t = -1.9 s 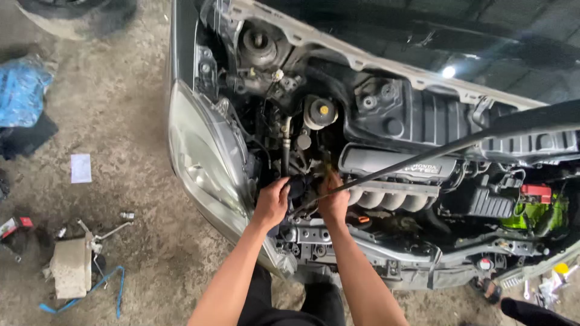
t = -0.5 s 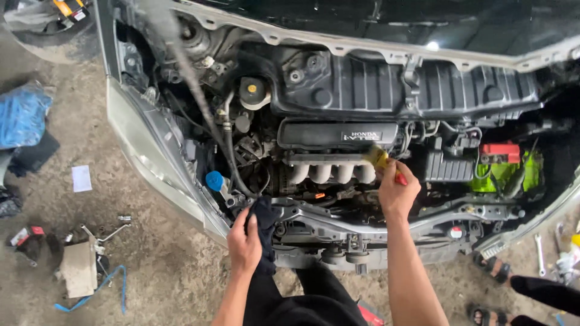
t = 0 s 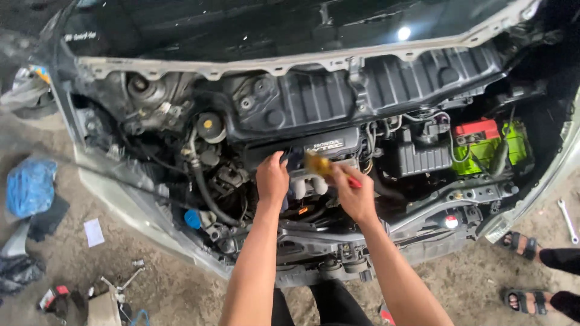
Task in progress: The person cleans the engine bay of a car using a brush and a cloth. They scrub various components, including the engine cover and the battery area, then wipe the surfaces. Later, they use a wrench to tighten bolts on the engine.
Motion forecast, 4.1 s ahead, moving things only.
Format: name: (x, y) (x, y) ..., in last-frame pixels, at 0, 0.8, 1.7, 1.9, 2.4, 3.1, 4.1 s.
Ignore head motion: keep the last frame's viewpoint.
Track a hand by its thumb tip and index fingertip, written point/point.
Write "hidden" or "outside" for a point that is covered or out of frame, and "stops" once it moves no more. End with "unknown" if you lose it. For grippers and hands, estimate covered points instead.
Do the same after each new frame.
yellow paintbrush with red handle tip: (328, 169) (341, 165) (373, 164) (368, 169) (374, 156) (383, 151) (445, 139)
dark blue cloth: (290, 168) (283, 186) (282, 181) (284, 182) (287, 180) (285, 178) (285, 186)
left hand: (285, 161)/(283, 153) (285, 169)/(282, 163) (281, 172)/(277, 166) (281, 173)/(277, 168) (285, 172)/(280, 169) (283, 172)/(277, 168) (280, 173)/(275, 170)
right hand: (327, 169)/(324, 167) (342, 165)/(341, 161) (377, 167)/(370, 163) (368, 174)/(365, 168) (380, 161)/(377, 155) (384, 158)/(380, 152) (447, 139)/(447, 139)

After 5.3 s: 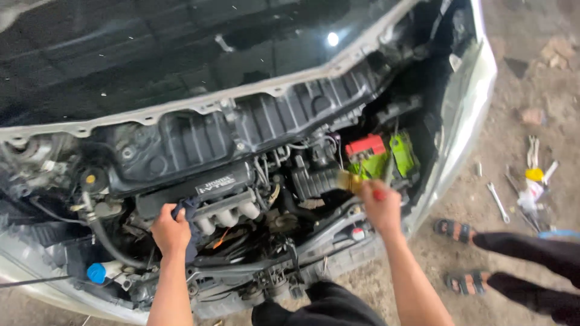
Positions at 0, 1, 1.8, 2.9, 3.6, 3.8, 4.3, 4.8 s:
yellow paintbrush with red handle tip: (359, 186) (373, 161) (371, 164) (293, 127) (293, 94) stops
dark blue cloth: (189, 222) (188, 223) (276, 218) (288, 144) (254, 117) (256, 114) (254, 115) (260, 113)
ratchet wrench with dark grip: (390, 163) (391, 157) (382, 152) (317, 133) (378, 203) (386, 215) (388, 191) (391, 177)
left hand: (181, 210)/(177, 208) (180, 212)/(174, 210) (269, 204)/(262, 199) (290, 148)/(285, 143) (302, 120)/(303, 102) (303, 138)/(293, 114) (305, 143)/(294, 115) (306, 143)/(291, 113)
right hand: (365, 185)/(365, 183) (382, 168)/(395, 168) (369, 166)/(375, 171) (293, 137)/(290, 142) (360, 207)/(356, 211) (373, 226)/(378, 232) (389, 206)/(399, 198) (402, 191)/(403, 176)

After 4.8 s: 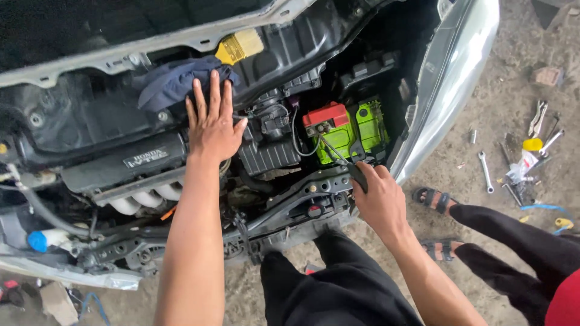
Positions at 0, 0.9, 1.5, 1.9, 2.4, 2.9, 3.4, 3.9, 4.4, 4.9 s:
ratchet wrench with dark grip: (346, 164) (356, 156) (351, 152) (349, 147) (341, 142) (349, 127) hidden hidden hidden (356, 133)
left hand: (245, 122)/(226, 83) (320, 140)/(319, 138) (319, 140)/(321, 134) (323, 146)/(319, 136) (321, 149)/(319, 137) (319, 149)/(317, 137) (317, 150)/(316, 139) (313, 151)/(317, 146) (319, 152)/(316, 139) (323, 136)/(323, 130)
right hand: (354, 182)/(359, 164) (367, 181)/(372, 163) (363, 169)/(361, 151) (363, 166)/(359, 150) (356, 160)/(352, 147) (360, 137)/(366, 134) (322, 111)/(325, 116) (301, 113)/(305, 118) (327, 112)/(328, 123) (373, 142)/(367, 131)

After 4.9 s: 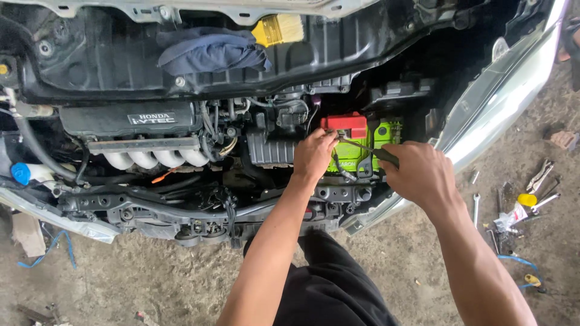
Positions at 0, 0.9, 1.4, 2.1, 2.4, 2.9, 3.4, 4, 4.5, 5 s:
ratchet wrench with dark grip: (372, 151) (355, 132) (363, 132) (369, 140) (361, 153) (377, 163) (373, 162) (366, 176) (368, 176) (387, 195)
left hand: (335, 142)/(337, 136) (338, 140)/(339, 134) (336, 141)/(338, 135) (341, 146)/(341, 136) (341, 144)/(342, 134) (339, 145)/(341, 139) (341, 143)/(342, 136) (334, 143)/(338, 141) (335, 146)/(339, 140) (338, 155)/(325, 162)
right hand: (387, 165)/(383, 151) (366, 129)/(367, 130) (373, 135)/(380, 135) (383, 149)/(388, 157) (377, 174)/(379, 170) (383, 185)/(394, 175) (378, 179)/(386, 168) (368, 194)/(378, 189) (370, 191)/(371, 194) (382, 205)/(386, 205)

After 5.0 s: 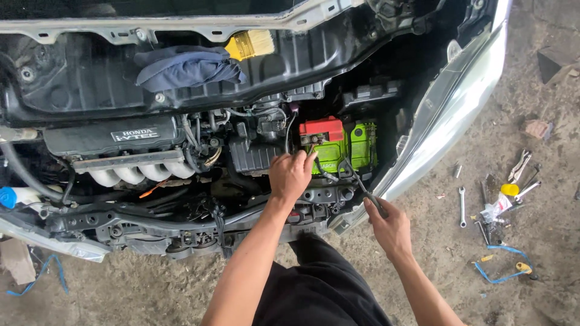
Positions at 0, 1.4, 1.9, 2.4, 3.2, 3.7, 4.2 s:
ratchet wrench with dark grip: (365, 191) (365, 155) (354, 164) (367, 166) (374, 162) (372, 158) (375, 130)
left hand: (317, 157)/(306, 164) (303, 152)/(307, 130) (305, 151)/(307, 131) (310, 156)/(314, 134) (351, 165)/(345, 151) (348, 165)/(345, 146) (345, 171)/(351, 142)
right hand: (361, 201)/(366, 201) (350, 170)/(363, 168) (342, 174)/(353, 177) (365, 184)/(379, 175) (372, 178)/(386, 175) (368, 166)/(379, 160) (388, 143)/(383, 139)

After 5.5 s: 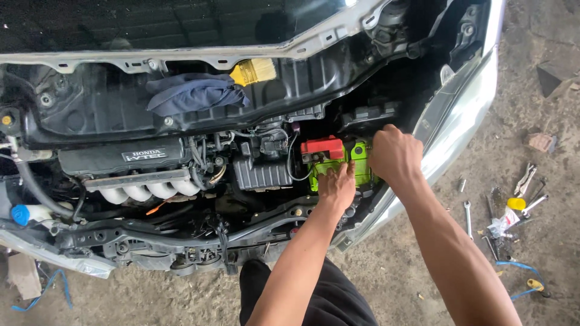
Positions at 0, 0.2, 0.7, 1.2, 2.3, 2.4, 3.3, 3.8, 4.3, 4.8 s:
dark blue cloth: (197, 94) (197, 94) (197, 94) (197, 94) (197, 94) (197, 94) (197, 94) (197, 94) (202, 91) (187, 139)
ratchet wrench with dark grip: (372, 148) (373, 149) (376, 148) (384, 151) (368, 158) (368, 159) (361, 164) (360, 162) (355, 171) hidden
left hand: (348, 179)/(351, 163) (348, 180)/(351, 164) (348, 178)/(351, 163) (348, 180)/(352, 163) (338, 176)/(346, 157) (337, 175)/(346, 157) (315, 183)/(321, 155) (314, 188)/(318, 160) (210, 112)/(195, 78) (183, 157)/(168, 150)
right hand: (379, 154)/(381, 150) (378, 161)/(383, 157) (379, 163)/(383, 159) (381, 156)/(382, 155) (369, 168)/(376, 170) (369, 165)/(372, 173) (352, 181)/(364, 176) (347, 186)/(364, 171) (350, 187)/(356, 189) (238, 118)/(220, 76)

